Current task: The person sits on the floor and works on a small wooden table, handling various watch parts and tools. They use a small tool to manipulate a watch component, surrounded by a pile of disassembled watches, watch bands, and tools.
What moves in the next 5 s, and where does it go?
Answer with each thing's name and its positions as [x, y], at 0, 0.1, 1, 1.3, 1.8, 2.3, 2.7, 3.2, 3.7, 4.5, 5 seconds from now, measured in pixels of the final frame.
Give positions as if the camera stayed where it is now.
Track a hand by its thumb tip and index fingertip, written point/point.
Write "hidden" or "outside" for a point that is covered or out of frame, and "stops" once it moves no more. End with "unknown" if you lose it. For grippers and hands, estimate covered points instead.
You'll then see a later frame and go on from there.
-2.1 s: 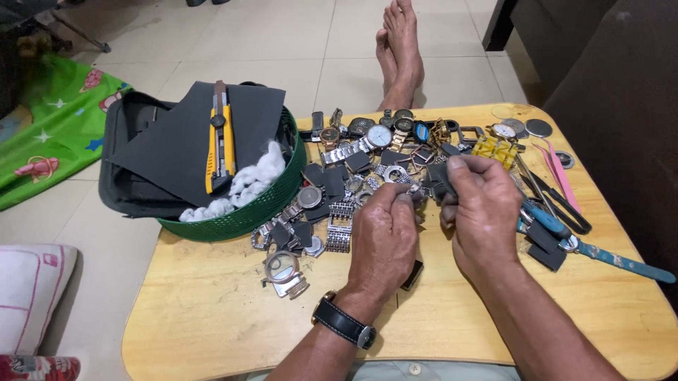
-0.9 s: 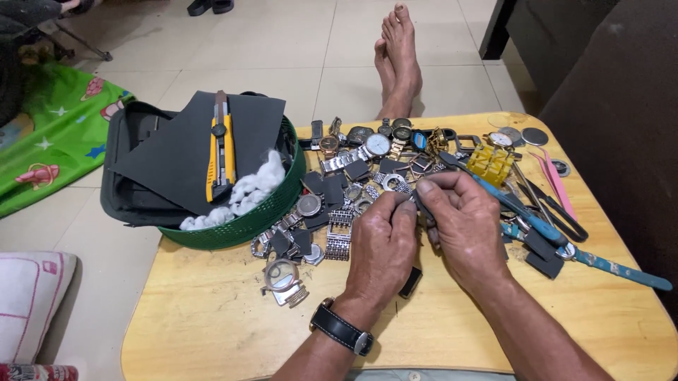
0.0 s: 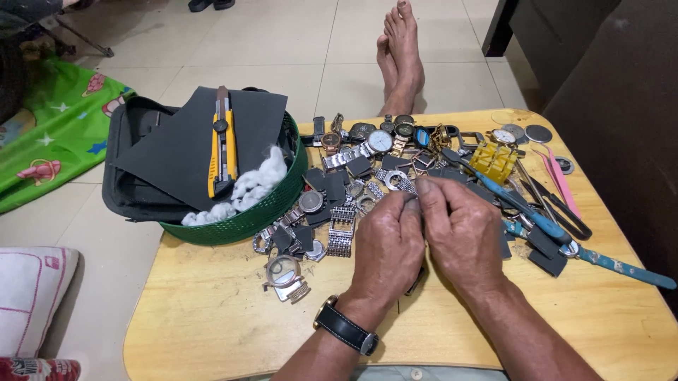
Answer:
small metal watch case: [414, 199] [414, 199] [411, 197] [411, 195] [416, 200] [416, 202] [416, 199] [420, 202] [428, 208] [418, 197] [419, 205]
small folded dark sandpaper piece: [420, 197] [424, 196] [417, 198] [418, 195] [424, 195] [424, 196] [430, 191] [430, 198] [433, 189] [425, 198] [425, 192]
right hand: [425, 183]/[415, 183] [432, 183]/[421, 190] [415, 199]/[414, 189] [415, 197]/[418, 187] [428, 190]/[430, 185] [427, 194]/[421, 192] [424, 197]/[429, 178] [428, 186]/[433, 179] [434, 184]/[438, 179] [429, 187]/[432, 184] [426, 179]/[429, 180]

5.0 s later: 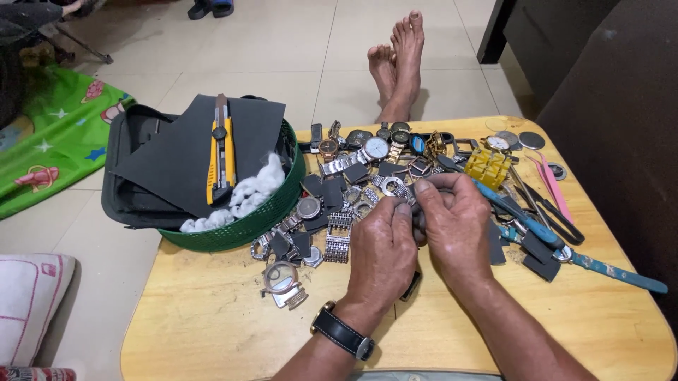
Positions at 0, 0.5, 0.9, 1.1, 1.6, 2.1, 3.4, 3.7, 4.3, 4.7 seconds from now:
small metal watch case: [413, 208] [408, 203] [411, 206] [404, 201] [408, 195] [407, 197] [406, 203] stops
left hand: [397, 206]/[414, 211] [393, 202]/[411, 208] [404, 211]/[415, 208] [401, 207]/[409, 204] [407, 202]/[410, 215] [402, 203]/[414, 196] [392, 207]/[409, 208] stops
right hand: [419, 184]/[423, 184] [412, 185]/[421, 179] [413, 190]/[423, 172] [411, 197]/[417, 180] [418, 187]/[417, 181] [416, 190]/[420, 179] stops

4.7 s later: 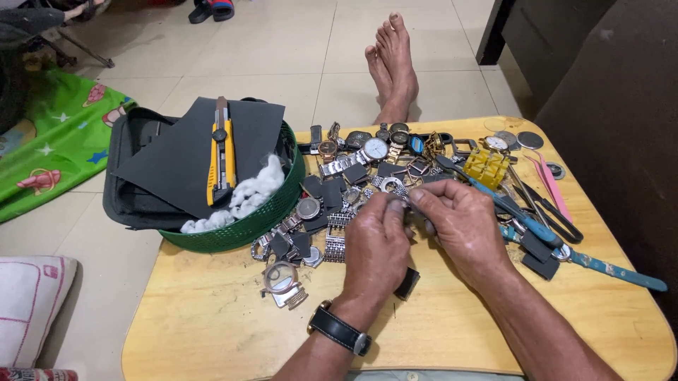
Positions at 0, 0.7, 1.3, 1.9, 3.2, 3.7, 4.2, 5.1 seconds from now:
left hand: [393, 206]/[408, 205] [394, 206]/[409, 207] [402, 212]/[419, 210] [410, 208]/[412, 216] [407, 208]/[419, 217] [408, 214]/[422, 215] [404, 215]/[418, 208] [402, 209]/[419, 209]
right hand: [415, 194]/[415, 193] [414, 192]/[413, 191] [418, 188]/[419, 186] [419, 186]/[419, 185] [425, 187]/[421, 185] [419, 191]/[426, 178] [428, 184]/[433, 172] [420, 185]/[421, 176]

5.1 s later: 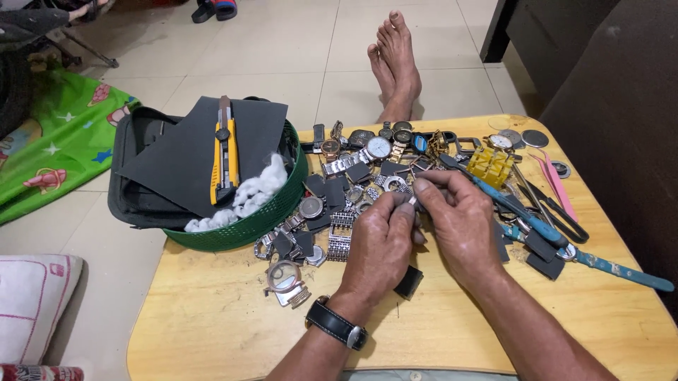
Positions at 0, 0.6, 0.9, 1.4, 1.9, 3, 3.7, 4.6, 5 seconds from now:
right hand: [422, 185]/[424, 176] [427, 184]/[422, 174] [418, 189]/[407, 176] [425, 181]/[424, 179] [423, 187]/[422, 184] [426, 187]/[425, 183] [425, 189]/[423, 188] [424, 188]/[424, 187] [421, 183]/[421, 181]

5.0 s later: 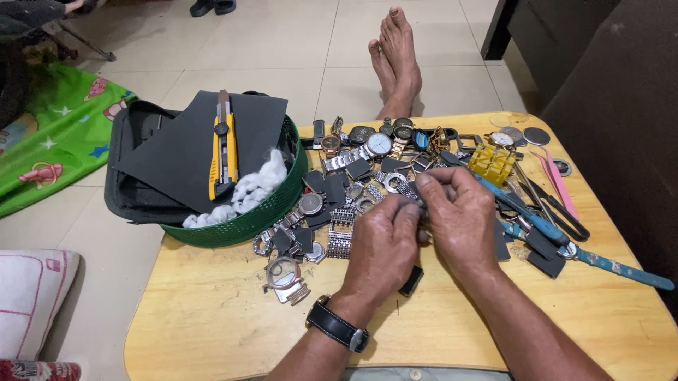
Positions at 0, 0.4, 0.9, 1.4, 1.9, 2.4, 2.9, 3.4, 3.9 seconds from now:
left hand: [408, 210]/[423, 215] [410, 199]/[423, 215] [398, 207]/[415, 208] [397, 204]/[411, 203] [403, 202]/[417, 215] [402, 211]/[417, 216] [399, 210]/[416, 211] [403, 208]/[417, 204] [395, 207]/[413, 205]
right hand: [423, 179]/[422, 178] [440, 170]/[438, 168] [418, 185]/[419, 183] [423, 184]/[421, 183] [422, 178]/[417, 179] [417, 188]/[415, 183] [423, 188]/[420, 182] [425, 176]/[426, 174] [429, 179]/[430, 175]

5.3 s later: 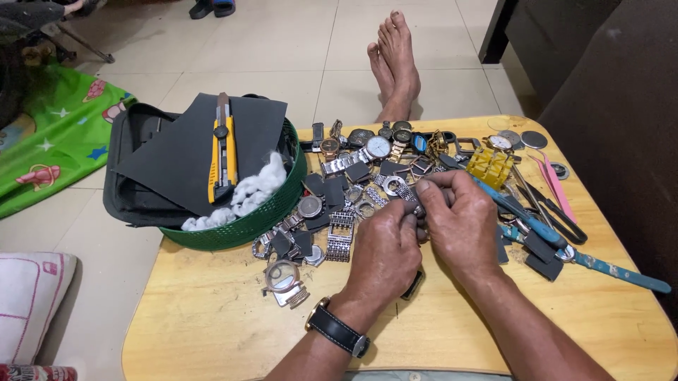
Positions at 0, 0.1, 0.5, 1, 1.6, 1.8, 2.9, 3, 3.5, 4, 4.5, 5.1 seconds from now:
small metal watch case: [417, 211] [418, 210] [416, 200] [417, 205] [420, 199] [412, 198] [411, 195] [409, 198] [409, 201] [404, 199] stops
small folded dark sandpaper piece: [422, 196] [421, 195] [432, 186] [419, 190] [427, 187] [420, 199] [422, 195] [422, 193] [416, 197] [413, 198] [413, 197] [442, 190]
left hand: [407, 218]/[423, 210] [408, 218]/[423, 212] [407, 210]/[423, 204] [407, 209]/[422, 210] [410, 202]/[420, 218] [403, 203]/[419, 210] [406, 199]/[424, 208] [403, 201]/[421, 209] [399, 201]/[417, 211] [393, 197]/[407, 209] [394, 196]/[407, 207] [387, 191]/[402, 201]
right hand: [427, 183]/[426, 180] [428, 182]/[425, 180] [439, 170]/[440, 168] [426, 181]/[425, 177] [430, 172]/[431, 170] [417, 186]/[417, 184] [421, 183]/[420, 183] [426, 179]/[424, 179] [426, 186]/[425, 183] [415, 187]/[414, 185] [417, 186]/[410, 185] [454, 184]/[439, 199]

